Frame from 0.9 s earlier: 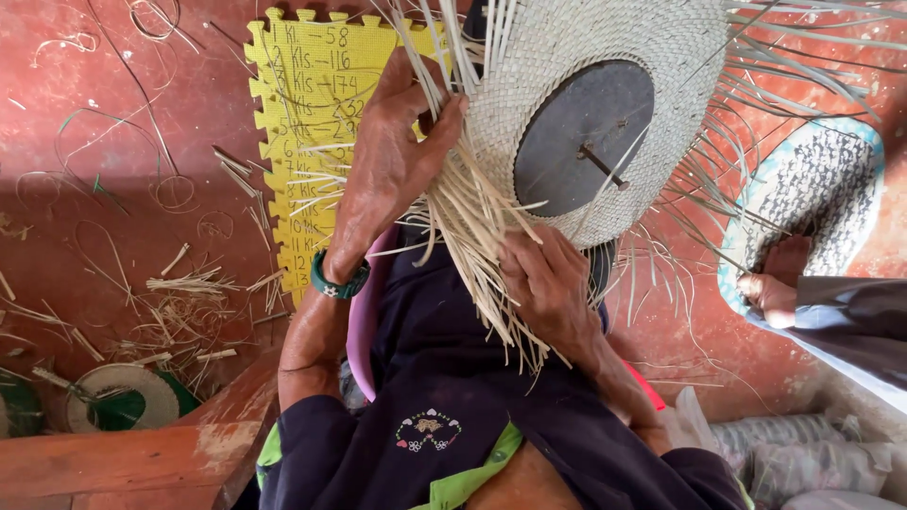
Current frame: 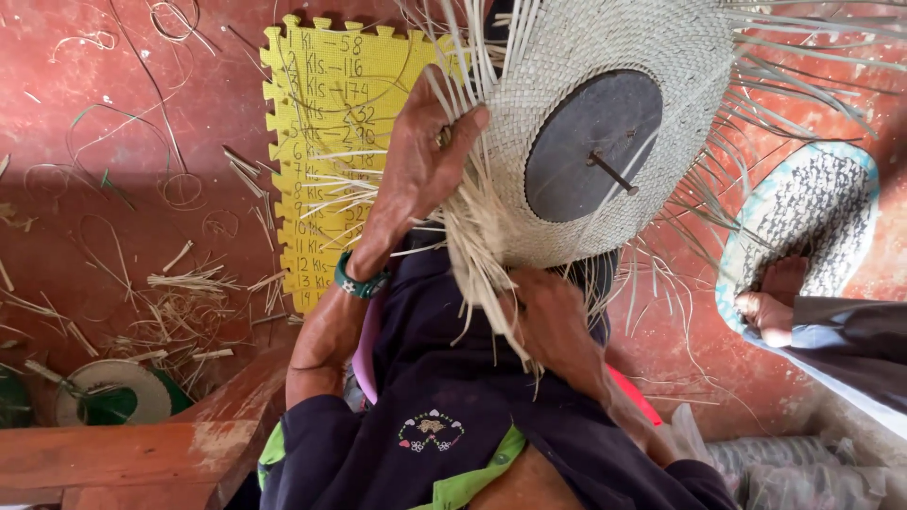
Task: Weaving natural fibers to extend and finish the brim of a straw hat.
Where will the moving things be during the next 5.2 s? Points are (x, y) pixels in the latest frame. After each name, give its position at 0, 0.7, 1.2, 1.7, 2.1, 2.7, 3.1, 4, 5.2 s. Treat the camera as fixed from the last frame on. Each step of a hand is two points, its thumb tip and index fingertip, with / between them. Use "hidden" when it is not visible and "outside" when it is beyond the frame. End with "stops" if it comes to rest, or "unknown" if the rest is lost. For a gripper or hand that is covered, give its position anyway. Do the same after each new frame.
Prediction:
partly woven straw hat on a dark round form: (595, 139) (585, 134) (590, 133) (587, 134) (591, 133) (583, 132) (579, 131) (580, 132) (589, 130)
left hand: (492, 117)/(493, 117) (473, 121)/(459, 118) (464, 108)/(444, 120) (471, 117)/(456, 128) (468, 127)/(437, 125) (436, 134)/(442, 157) (430, 138)/(447, 140) (441, 128)/(446, 128) (465, 117)/(447, 131)
right hand: (513, 291)/(514, 293) (495, 122)/(478, 96) (490, 117)/(487, 116) (472, 111)/(472, 112) (414, 178)/(409, 147) (454, 112)/(465, 105) (451, 119)/(447, 105) (455, 96)/(460, 92) (483, 174)/(476, 122)

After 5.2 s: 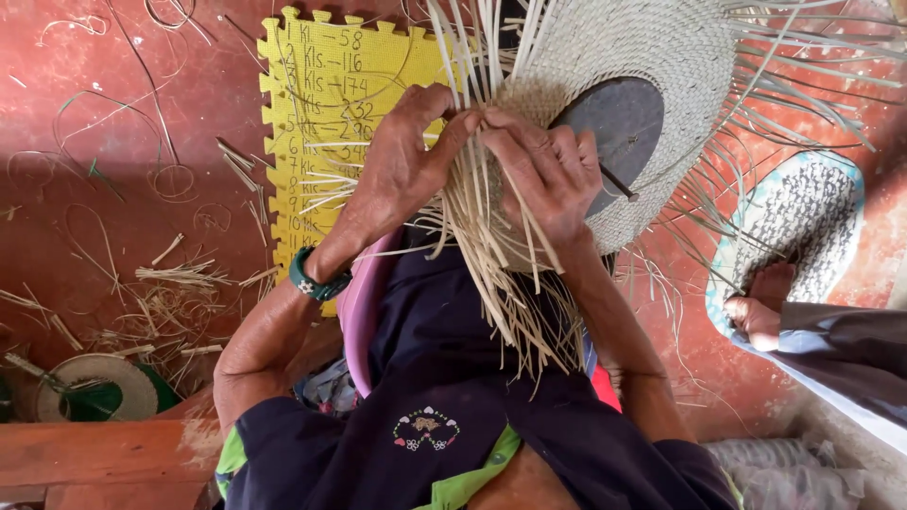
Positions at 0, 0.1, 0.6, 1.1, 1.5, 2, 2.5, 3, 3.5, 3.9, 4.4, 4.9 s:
left hand: (475, 122)/(457, 135) (478, 125)/(470, 130) (481, 120)/(484, 121) (494, 115)/(505, 91) (488, 115)/(503, 96) (487, 116)/(489, 131) (484, 119)/(479, 117) (491, 126)/(494, 120) (484, 115)/(447, 139) (472, 114)/(452, 131) (474, 118)/(463, 135) (476, 117)/(462, 134)
right hand: (492, 179)/(486, 128) (491, 127)/(492, 121) (492, 130)/(495, 124) (509, 95)/(507, 88) (500, 106)/(504, 93) (502, 142)/(498, 145) (493, 125)/(476, 103) (477, 132)/(472, 134) (612, 125)/(616, 139) (588, 122)/(555, 114) (584, 123)/(552, 109) (561, 123)/(565, 107)

